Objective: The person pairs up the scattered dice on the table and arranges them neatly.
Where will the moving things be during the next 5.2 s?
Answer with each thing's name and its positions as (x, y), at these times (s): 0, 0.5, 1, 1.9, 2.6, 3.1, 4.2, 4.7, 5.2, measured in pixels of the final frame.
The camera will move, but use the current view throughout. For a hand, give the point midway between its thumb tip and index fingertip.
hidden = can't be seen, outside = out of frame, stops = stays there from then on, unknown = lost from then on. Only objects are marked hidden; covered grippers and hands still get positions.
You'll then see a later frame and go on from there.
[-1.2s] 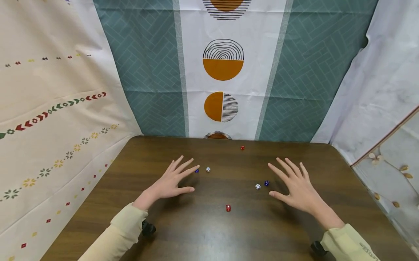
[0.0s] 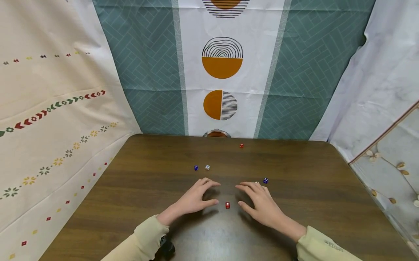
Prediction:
left hand: (218, 194) (223, 203) stops
right hand: (235, 195) (229, 203) (228, 205) (228, 206) (226, 204) (225, 204) (225, 204) (226, 204) (233, 173)

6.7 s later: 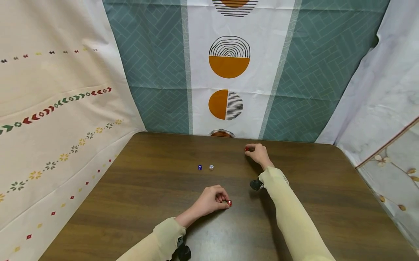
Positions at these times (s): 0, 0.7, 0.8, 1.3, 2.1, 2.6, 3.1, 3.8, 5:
red die: (246, 149) (234, 167) (233, 171) (234, 177) (242, 195) (243, 201) (242, 202) (238, 203) hidden
right hand: (244, 149) (232, 167) (231, 171) (233, 179) (240, 198) (241, 203) (241, 204) (236, 205) unknown

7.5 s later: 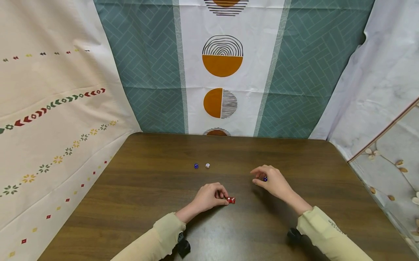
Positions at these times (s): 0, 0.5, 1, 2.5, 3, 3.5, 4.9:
white die: (257, 182) (257, 182) (250, 183) (233, 189) stops
white die: (208, 165) (208, 165) (208, 165) (208, 165) (208, 165) hidden (214, 177)
right hand: (250, 179) (256, 183) (250, 185) (232, 192) stops

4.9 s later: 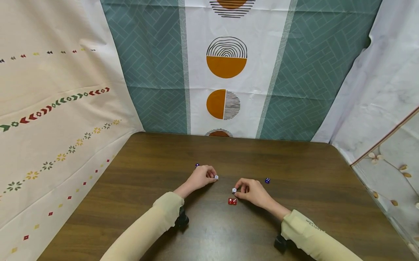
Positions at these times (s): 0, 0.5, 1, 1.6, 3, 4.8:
white die: (216, 178) (222, 184) (227, 188) (230, 190) stops
left hand: (214, 179) (220, 186) (225, 190) (228, 192) (228, 192) (196, 166)

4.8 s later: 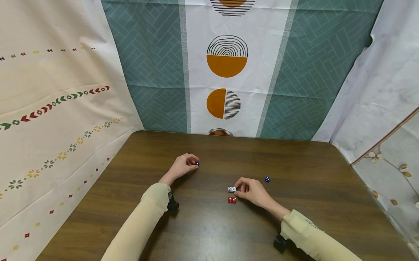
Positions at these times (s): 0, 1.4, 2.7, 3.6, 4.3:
blue die: (197, 165) (219, 175) (230, 180) stops
left hand: (196, 164) (217, 176) (227, 181) stops

